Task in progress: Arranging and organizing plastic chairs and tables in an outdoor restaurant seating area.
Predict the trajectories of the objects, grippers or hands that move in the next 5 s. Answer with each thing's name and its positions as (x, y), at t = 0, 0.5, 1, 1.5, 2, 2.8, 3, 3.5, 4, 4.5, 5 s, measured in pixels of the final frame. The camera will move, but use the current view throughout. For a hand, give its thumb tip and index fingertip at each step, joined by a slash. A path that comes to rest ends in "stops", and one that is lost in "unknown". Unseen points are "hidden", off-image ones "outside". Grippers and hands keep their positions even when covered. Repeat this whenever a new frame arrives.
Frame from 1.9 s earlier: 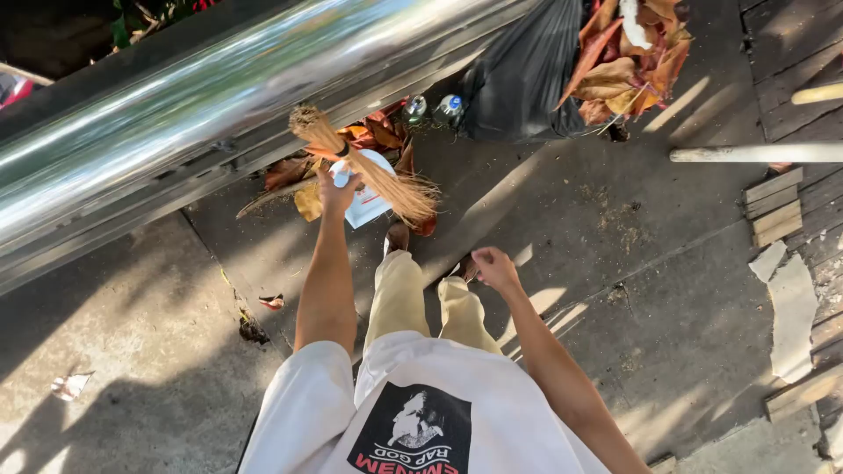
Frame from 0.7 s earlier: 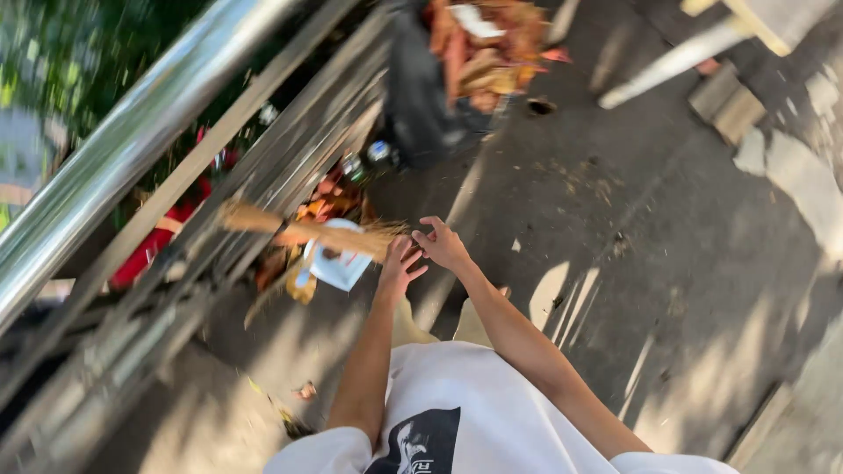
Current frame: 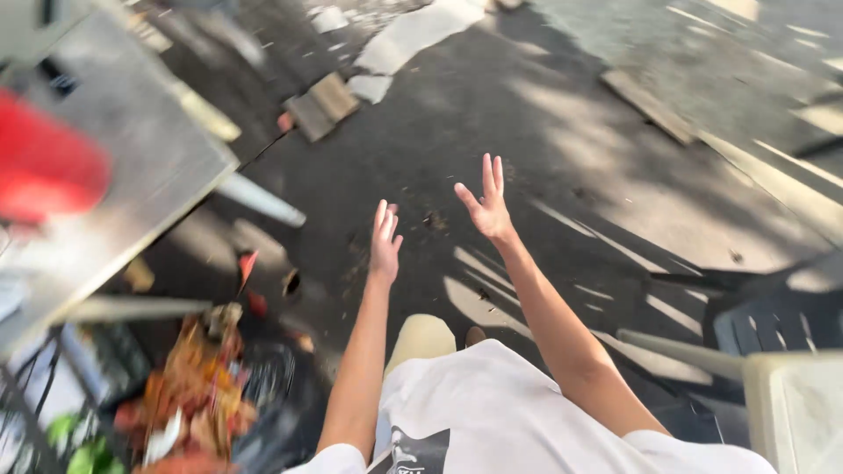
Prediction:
left hand: (383, 216)/(380, 204) (487, 15)/(499, 17) outside outside outside outside outside outside outside outside outside
right hand: (456, 190)/(483, 157) (543, 57)/(590, 50) outside outside outside outside outside outside outside outside outside

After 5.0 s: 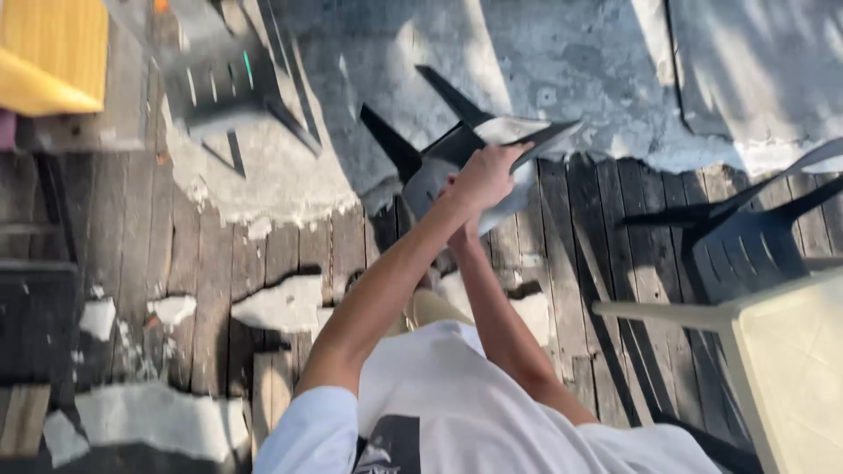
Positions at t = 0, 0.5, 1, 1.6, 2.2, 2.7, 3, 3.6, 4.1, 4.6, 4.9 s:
black plastic chair: (468, 171) (421, 123) (407, 55) (405, 67) stops
black plastic chair: (744, 250) (744, 250) (744, 250) (744, 250) (744, 250) (751, 219) (708, 186) (573, 44) (556, 11) (553, 46) (553, 46)
left hand: (510, 174)/(533, 140) (404, 27)/(411, 14) outside (634, 85)/(617, 103) (814, 166)/(827, 165) (769, 152)/(769, 157) (724, 128)/(734, 137) (636, 7)/(634, 44) outside/(624, 4) (762, 122)/(742, 133) (775, 167)/(749, 164)
right hand: (463, 187)/(454, 178) (387, 25)/(354, 22) (412, 1)/(389, 2) (619, 104)/(597, 104) (807, 180)/(792, 192) (766, 159)/(729, 158) (736, 107)/(707, 110) outside (588, 25)/(577, 28) (747, 105)/(723, 114) (783, 141)/(757, 146)

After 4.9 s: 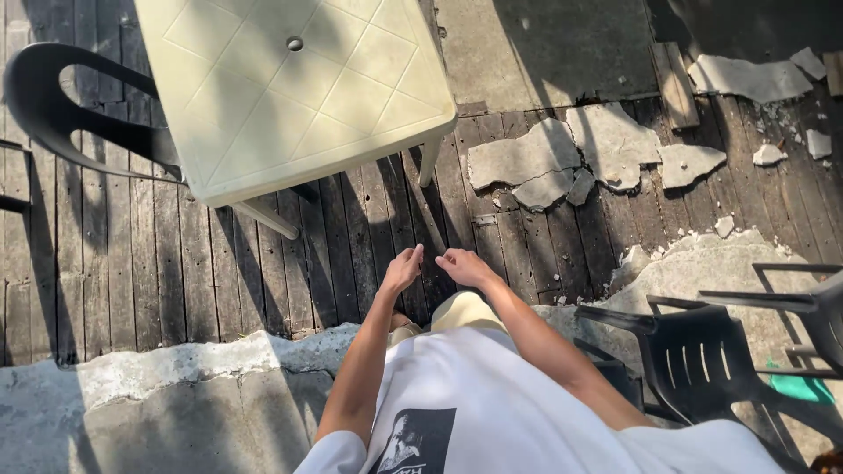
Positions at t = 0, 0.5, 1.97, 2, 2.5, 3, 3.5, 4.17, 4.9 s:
cream square plastic table: (296, 68) (296, 68) (300, 56) (301, 54) (310, 63) (361, 69) (415, 60) (446, 36) outside
left hand: (420, 244)/(418, 260) (407, 173)/(409, 186) (422, 118)/(419, 139) (423, 116)/(420, 136) (447, 121)/(453, 135) (484, 112)/(486, 130) (544, 86)/(538, 109) (583, 36)/(578, 54) outside/(616, 1)
right hand: (436, 259)/(444, 262) (464, 156)/(467, 164) (426, 80)/(438, 94) (427, 79)/(439, 94) (450, 75)/(460, 89) (493, 57)/(491, 79) (542, 43)/(540, 62) (561, 2)/(563, 18) outside

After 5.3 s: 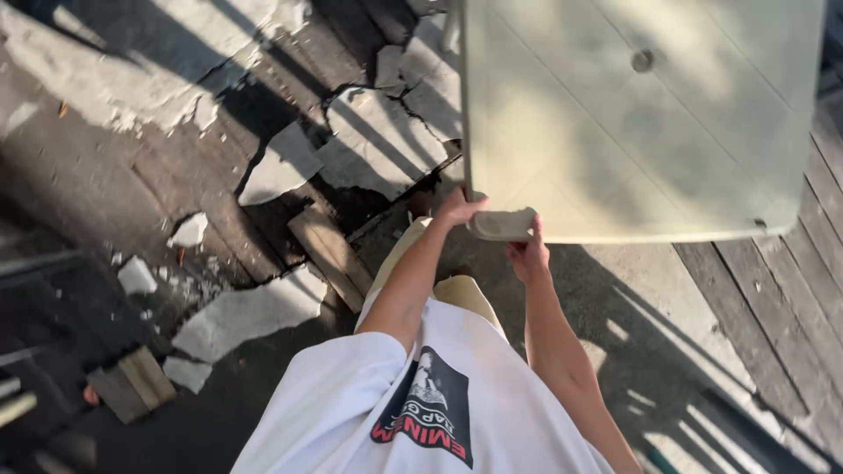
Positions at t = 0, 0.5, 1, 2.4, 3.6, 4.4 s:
cream square plastic table: (639, 90) (613, 160) (571, 253) (439, 462) outside outside
left hand: (490, 201)/(464, 190) (489, 287)/(463, 271) (461, 348)/(434, 327) outside outside outside
right hand: (540, 216)/(522, 224) (539, 293)/(522, 298) (508, 359)/(496, 359) outside outside outside

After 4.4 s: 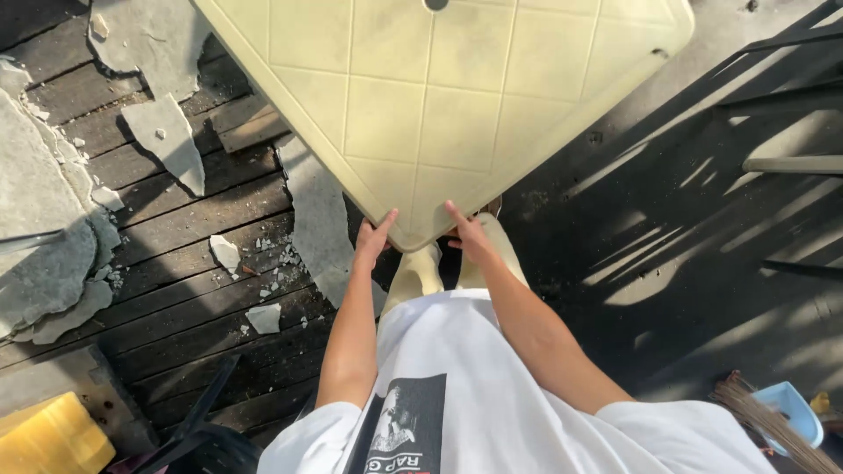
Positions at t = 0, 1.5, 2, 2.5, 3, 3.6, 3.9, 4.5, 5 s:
cream square plastic table: (435, 72) (469, 135) (518, 111) (508, 104) (508, 192) (523, 247) (526, 220) stops
left hand: (394, 212)/(383, 211) (471, 312)/(466, 305) (462, 298)/(459, 299) (462, 317)/(454, 312) (458, 381)/(451, 374) (481, 393)/(451, 397) (547, 412)/(505, 403) (583, 411)/(555, 400) (565, 413)/(535, 415)
right hand: (449, 205)/(449, 212) (583, 251)/(570, 257) (627, 248)/(621, 234) (617, 238)/(620, 226) (611, 321)/(623, 299) (607, 342)/(620, 319) (611, 341)/(629, 315) (640, 354)/(648, 322) (627, 357)/(629, 321)

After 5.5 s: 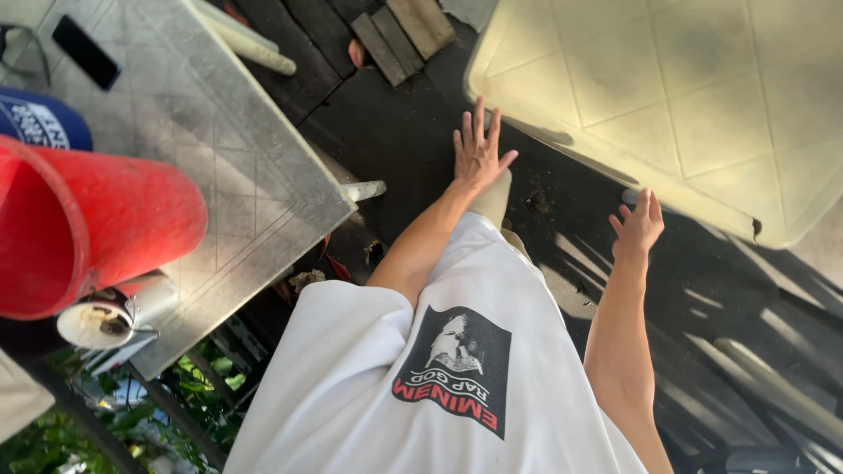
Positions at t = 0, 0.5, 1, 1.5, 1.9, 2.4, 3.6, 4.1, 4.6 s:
cream square plastic table: (672, 86) (672, 86) (684, 39) (691, 33) (700, 27) (703, 7) outside outside outside
left hand: (514, 154)/(496, 105) (527, 47)/(491, 3) outside outside (686, 85)/outside (695, 70)/outside (667, 74)/outside (645, 83)/outside outside
right hand: (646, 191)/(647, 188) (743, 146)/(765, 150) outside (698, 9)/outside (683, 4)/(716, 8) outside (695, 70)/(731, 23) (671, 104)/(704, 72) outside

